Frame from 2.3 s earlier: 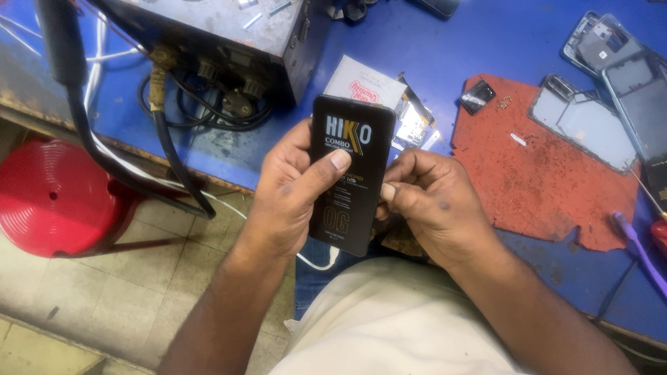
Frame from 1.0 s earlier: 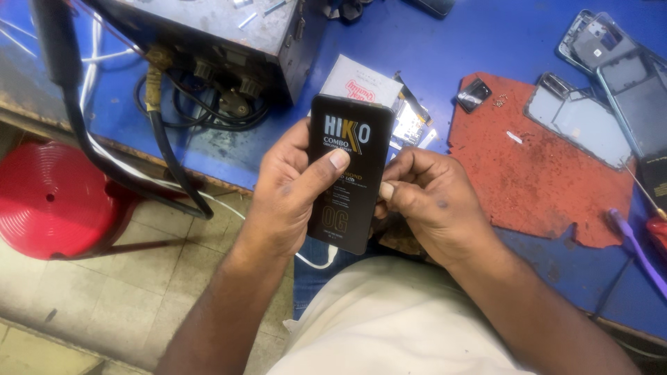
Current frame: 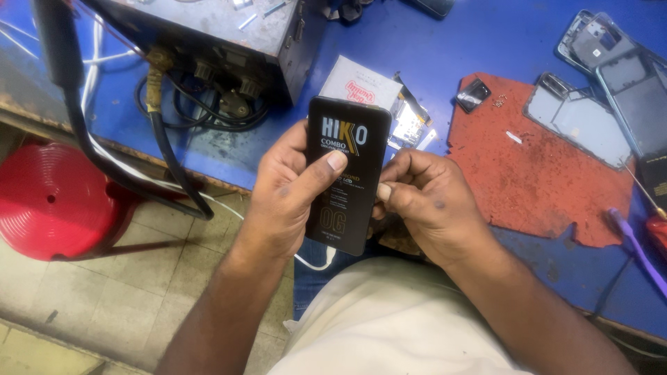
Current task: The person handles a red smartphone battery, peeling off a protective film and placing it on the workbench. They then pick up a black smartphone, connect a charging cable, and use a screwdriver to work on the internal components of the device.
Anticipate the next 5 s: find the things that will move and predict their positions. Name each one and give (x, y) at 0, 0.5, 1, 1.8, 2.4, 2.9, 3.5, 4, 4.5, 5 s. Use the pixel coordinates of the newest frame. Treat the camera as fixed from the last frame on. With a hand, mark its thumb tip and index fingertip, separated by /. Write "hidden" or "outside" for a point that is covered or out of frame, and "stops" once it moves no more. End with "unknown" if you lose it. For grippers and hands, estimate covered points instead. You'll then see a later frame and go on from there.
Vivo smartphone with HIKO screen film: (345, 175) (345, 177) (345, 177) (346, 177) (353, 170) (371, 148) (421, 165) (474, 190) (479, 192) (494, 197)
left hand: (339, 155)/(346, 125) (340, 156)/(347, 127) (339, 155)/(347, 130) (340, 153)/(348, 127) (353, 154)/(357, 126) (341, 160)/(355, 140) (371, 203)/(374, 185) (442, 197)/(445, 185) (429, 215)/(443, 194) (439, 223)/(454, 197)
right hand: (382, 187)/(386, 187) (382, 186)/(386, 187) (381, 187)/(385, 188) (382, 186)/(386, 188) (383, 191)/(374, 177) (374, 185)/(376, 166) (424, 180)/(430, 148) (524, 207)/(533, 205) (516, 228)/(517, 214) (496, 230)/(497, 209)

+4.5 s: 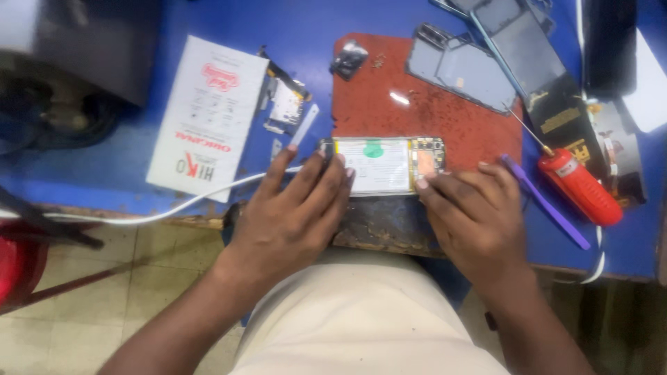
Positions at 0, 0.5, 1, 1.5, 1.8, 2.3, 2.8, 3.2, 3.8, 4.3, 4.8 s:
Vivo smartphone with HIKO screen film: (382, 167) (396, 170) (390, 179) stops
black motherboard cover with foil sheet: (287, 104) (287, 104) (301, 106) (282, 98) (269, 92) (357, 172) (380, 162) (384, 169) (440, 246) (417, 178) (413, 177)
narrow black plastic bracket: (283, 73) (283, 73) (283, 73) (295, 63) (290, 55) stops
left hand: (334, 203)/(344, 177) (343, 210)/(354, 179) (286, 136)/(290, 103) (265, 70)/(272, 58) (266, 68)/(262, 53) (355, 180)/(353, 120) (359, 176)/(353, 167) (377, 190)/(372, 192) (424, 269)/(421, 255) (367, 276)/(373, 253) (388, 249)/(395, 234)
right hand: (426, 197)/(422, 184) (404, 204)/(400, 183) (401, 205)/(398, 187) (399, 204)/(397, 183) (412, 198)/(414, 178) (373, 151)/(373, 146) (413, 139)/(412, 137) (562, 129)/(543, 147) (458, 277)/(469, 235) (442, 214)/(438, 177) (441, 216)/(439, 176)

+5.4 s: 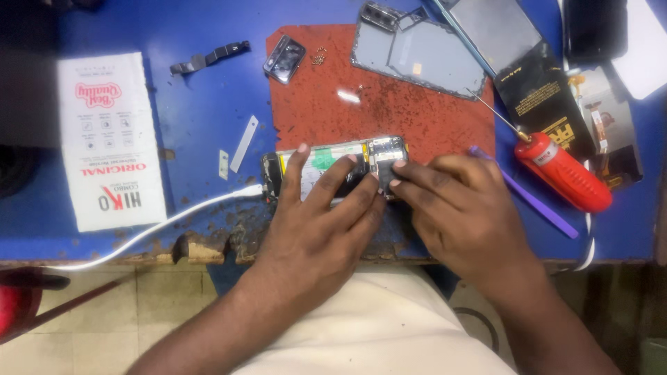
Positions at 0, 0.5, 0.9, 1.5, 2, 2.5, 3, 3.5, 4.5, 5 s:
Vivo smartphone with HIKO screen film: (336, 173) (336, 173) (337, 170) (333, 173) (322, 185) (331, 201) (331, 201) (331, 201) (332, 181) (342, 180)
blue phone frame with silver panel: (493, 29) (493, 29) (493, 29) (484, 13) outside (398, 102) (358, 161) (346, 183) (334, 178) (343, 178)
left hand: (361, 226)/(376, 197) (359, 227)/(376, 197) (355, 224)/(373, 196) (333, 226)/(341, 195) (313, 231)/(316, 203) (313, 178)/(310, 120) (279, 190)/(275, 127) (260, 189)/(251, 130) (328, 227)/(324, 154) (337, 227)/(339, 156)
right hand: (413, 204)/(397, 183) (404, 209)/(399, 183) (447, 141)/(448, 130) (477, 63)/outside outside (415, 138)/(409, 87) (402, 214)/(398, 168) (383, 227)/(364, 185) (377, 227)/(384, 125) (400, 218)/(422, 136)

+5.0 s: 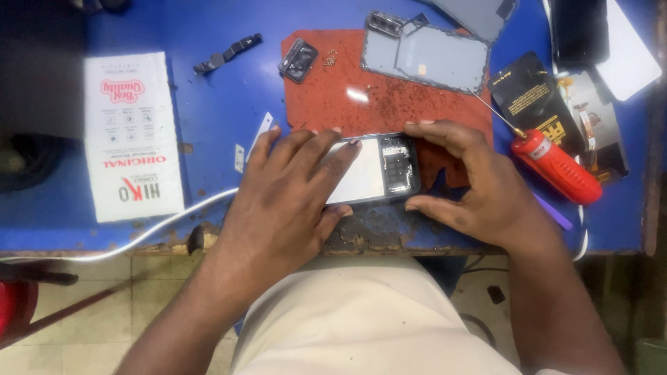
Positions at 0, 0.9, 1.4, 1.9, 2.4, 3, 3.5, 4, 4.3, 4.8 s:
Vivo smartphone with HIKO screen film: (351, 171) (348, 168) (348, 170) (348, 168) (347, 167) (346, 167) (351, 169) (348, 171) (336, 170) (326, 163)
blue phone frame with silver panel: (351, 170) (351, 168) (351, 170) (351, 167) (351, 166) (352, 166) (356, 168) (350, 170) (336, 170) (326, 166)
left hand: (346, 216)/(350, 147) (347, 214)/(347, 147) (344, 215)/(342, 145) (357, 211)/(353, 137) (361, 203)/(356, 136) (363, 205)/(356, 137) (359, 207)/(356, 131) (332, 211)/(337, 140) (294, 216)/(288, 160) (293, 182)/(285, 149)
right hand: (405, 207)/(426, 129) (405, 201)/(425, 132) (405, 203)/(418, 135) (398, 206)/(395, 139) (391, 205)/(389, 130) (389, 204)/(386, 129) (380, 209)/(379, 135) (375, 206)/(373, 133) (372, 209)/(367, 134) (350, 170)/(344, 144)

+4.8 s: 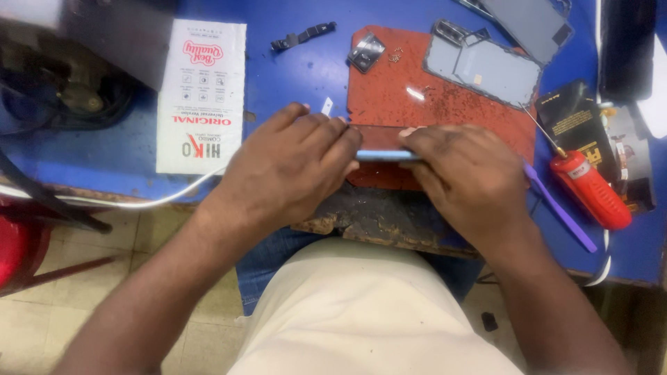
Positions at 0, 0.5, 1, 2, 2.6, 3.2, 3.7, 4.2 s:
Vivo smartphone with HIKO screen film: (388, 152) (388, 134) (380, 133) (421, 143) (414, 166) (384, 173) (382, 173) (369, 170)
white charging cable: (177, 195) (177, 195) (177, 195) (154, 190) (186, 178) (187, 180) (184, 187) (159, 206)
blue phone frame with silver panel: (388, 155) (387, 132) (369, 134) (415, 133) (414, 165) (384, 172) (376, 170) (368, 168)
left hand: (354, 165)/(351, 133) (368, 152)/(351, 127) (363, 149)/(342, 140) (295, 153)/(293, 126) (347, 177)/(338, 165) (330, 191)/(326, 188) (327, 175)/(350, 134) (316, 173)/(317, 119)
right hand: (407, 163)/(411, 137) (413, 139)/(417, 121) (374, 149)/(378, 124) (394, 149)/(400, 118) (390, 169)/(395, 149) (368, 178)/(365, 152) (352, 186)/(350, 163) (356, 183)/(359, 159)

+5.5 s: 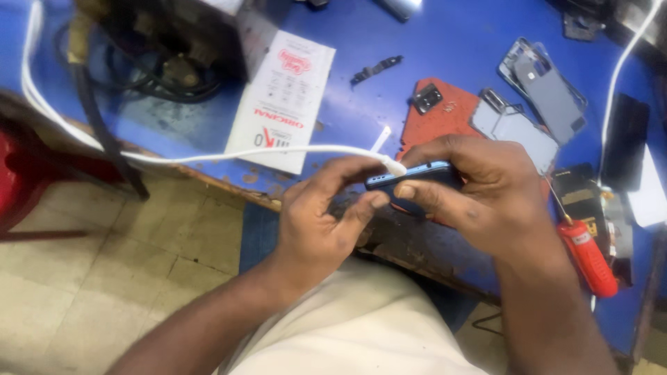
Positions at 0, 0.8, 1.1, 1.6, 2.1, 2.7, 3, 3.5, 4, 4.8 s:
Vivo smartphone with HIKO screen film: (414, 187) (410, 187) (408, 187) (407, 191) (406, 190) (393, 189) (386, 195) (387, 190) (386, 187) (370, 167)
blue phone frame with silver panel: (414, 173) (405, 167) (405, 166) (404, 171) (403, 154) (391, 139) (387, 155) (388, 138) (386, 125) (361, 101)
left hand: (383, 195)/(372, 164) (373, 191)/(371, 171) (379, 191)/(376, 169) (381, 194)/(376, 174) (381, 193)/(373, 176) (370, 185)/(364, 163) (366, 181)/(358, 159) (368, 188)/(360, 168) (368, 189)/(365, 177) (360, 195)/(374, 177)
right hand: (402, 187)/(404, 164) (431, 171)/(433, 138) (418, 180)/(417, 144) (412, 185)/(411, 153) (413, 166)/(407, 139) (400, 155)/(399, 127) (394, 167)/(395, 140) (398, 152)/(399, 127) (402, 135)/(400, 116) (402, 143)/(394, 115)

